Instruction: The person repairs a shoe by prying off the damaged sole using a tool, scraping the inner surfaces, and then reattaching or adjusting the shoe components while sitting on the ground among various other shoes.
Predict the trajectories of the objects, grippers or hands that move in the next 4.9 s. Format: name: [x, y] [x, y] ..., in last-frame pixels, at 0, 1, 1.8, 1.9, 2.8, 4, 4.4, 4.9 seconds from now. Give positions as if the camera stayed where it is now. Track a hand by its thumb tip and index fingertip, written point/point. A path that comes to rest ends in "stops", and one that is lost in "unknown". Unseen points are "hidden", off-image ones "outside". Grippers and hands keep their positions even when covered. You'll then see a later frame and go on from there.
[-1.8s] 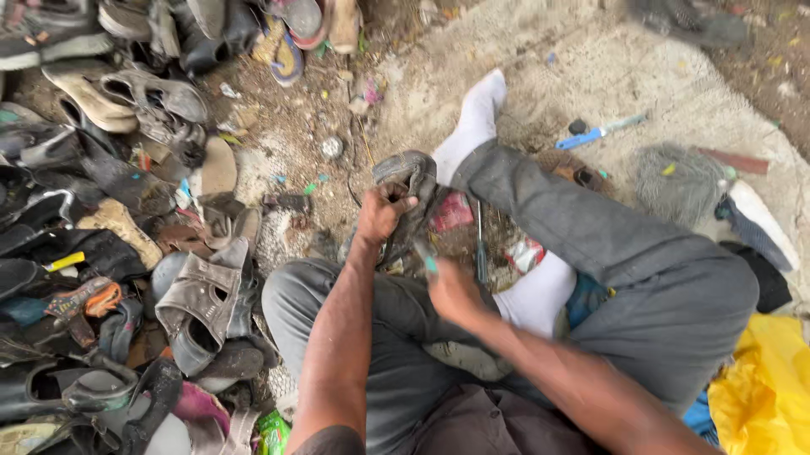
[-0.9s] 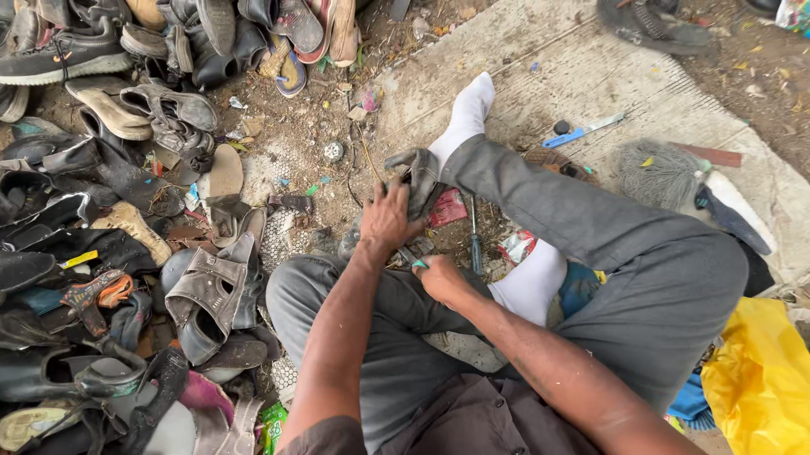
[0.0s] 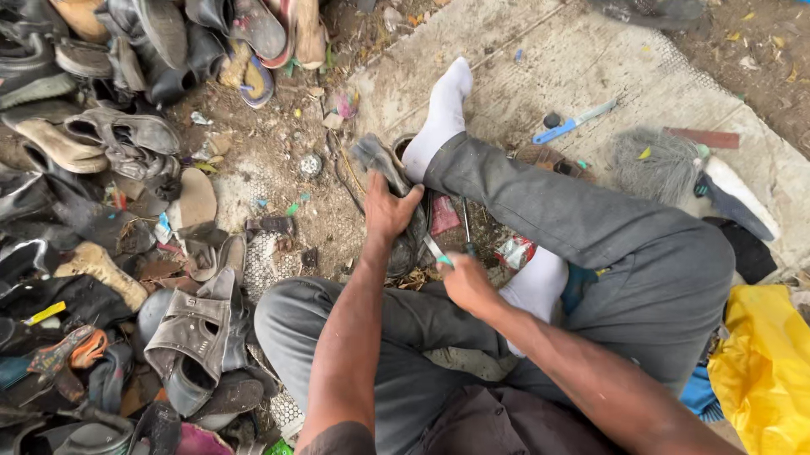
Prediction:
knife with teal handle: [442, 258] [441, 257] [448, 261] [442, 259] [452, 251] [446, 279] [460, 273] [459, 281]
worn dark shoe with sole: [408, 209] [414, 209] [433, 211] stops
dark leather shoe upper: [380, 167] [372, 173] [370, 187] [368, 188] [369, 243] [384, 237] [386, 234] [392, 234]
left hand: [420, 190]/[390, 175] [383, 185]/[390, 183] [418, 235]/[420, 214] [424, 233]/[409, 222] [433, 239]/[416, 232] [374, 260]/[390, 250] [389, 260]/[403, 237] [417, 253]/[419, 238]
right hand: [437, 264]/[441, 265] [447, 271]/[451, 268] [450, 270]/[450, 244] [445, 268]/[443, 244] [455, 273]/[452, 238] [456, 305]/[456, 266] [465, 303]/[465, 263] [465, 311]/[470, 267]

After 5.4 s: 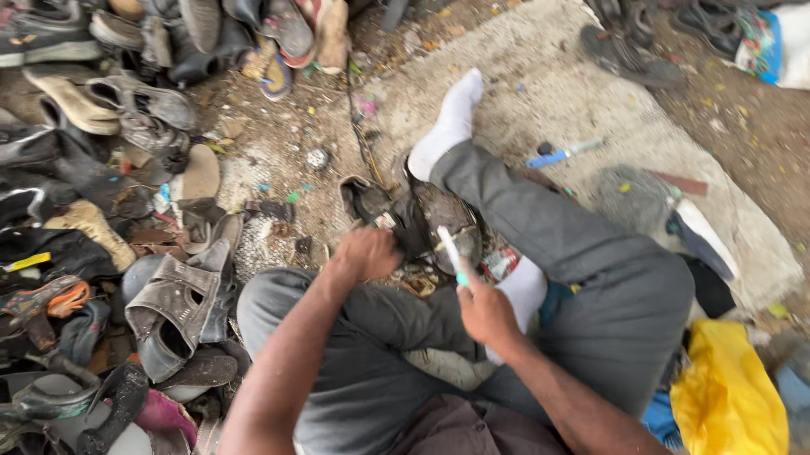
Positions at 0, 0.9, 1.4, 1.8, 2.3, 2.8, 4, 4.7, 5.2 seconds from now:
knife with teal handle: [458, 270] [423, 203] [416, 213] [431, 231] [428, 235] hidden [482, 226] [448, 234] [440, 230]
dark leather shoe upper: [383, 215] [375, 209] [375, 223] [377, 230] [372, 232] [362, 227] hidden hidden hidden
left hand: [391, 252]/[382, 248] [391, 197]/[386, 193] [384, 210]/[385, 219] [386, 208]/[377, 216] [377, 210]/[370, 221] [380, 210]/[371, 220] [468, 236]/[455, 223] [435, 240]/[425, 230] [431, 236]/[424, 230]
right hand: [460, 290]/[460, 258] [438, 220]/[425, 202] [434, 222]/[421, 210] [450, 240]/[434, 221] [445, 244]/[431, 229] [429, 246]/[431, 244] [485, 243]/[484, 230] [460, 242]/[459, 235] [448, 244]/[448, 237]

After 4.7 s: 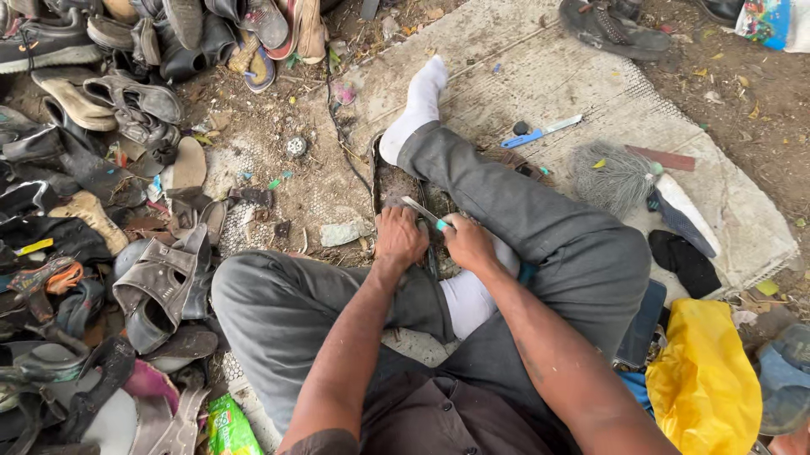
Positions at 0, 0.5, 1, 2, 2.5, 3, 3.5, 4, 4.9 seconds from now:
knife with teal handle: [435, 221] [425, 216] [427, 226] [428, 253] [433, 229] [414, 235] [414, 246] [404, 245] [420, 239]
left hand: [422, 226]/[413, 217] [415, 222]/[409, 216] [411, 222]/[408, 219] [395, 216]/[391, 216] [398, 223]/[384, 234] [395, 234]/[393, 242] [398, 242]/[392, 254] [385, 254]/[381, 273] [392, 242]/[369, 232]
right hand: [447, 229]/[447, 222] [432, 230]/[433, 224] [430, 235]/[434, 239] [431, 267]/[435, 273] [437, 241]/[441, 228] [421, 242]/[427, 244] [419, 256]/[425, 254] [409, 256]/[415, 254] [424, 250]/[429, 247]

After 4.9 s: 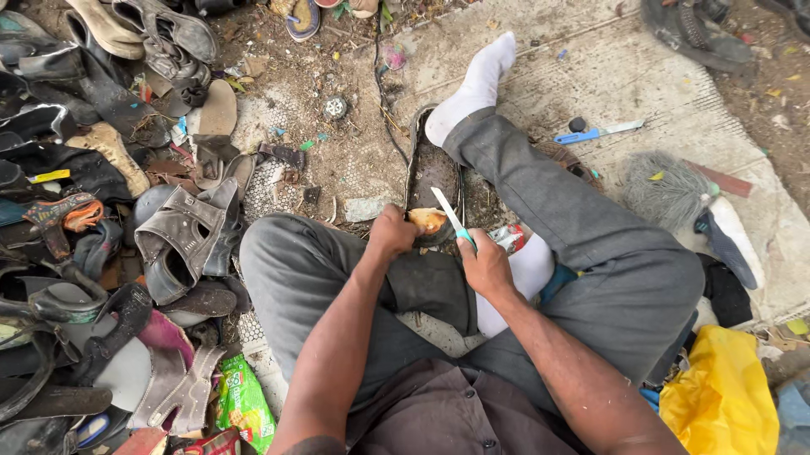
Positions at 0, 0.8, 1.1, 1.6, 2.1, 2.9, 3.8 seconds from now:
knife with teal handle: [458, 229] [458, 212] [462, 230] [448, 230] [451, 231] [455, 233] [484, 203]
left hand: [423, 225]/[399, 212] [438, 202]/[425, 197] [439, 207]/[422, 202] [416, 208]/[400, 193] [412, 208]/[409, 206] [419, 214]/[414, 212] [425, 192]/[420, 187]
right hand: [461, 241]/[465, 238] [459, 229]/[465, 225] [461, 246]/[466, 238] [456, 245]/[460, 244] [429, 195]/[417, 173] [470, 233]/[453, 211] [488, 217]/[488, 198]

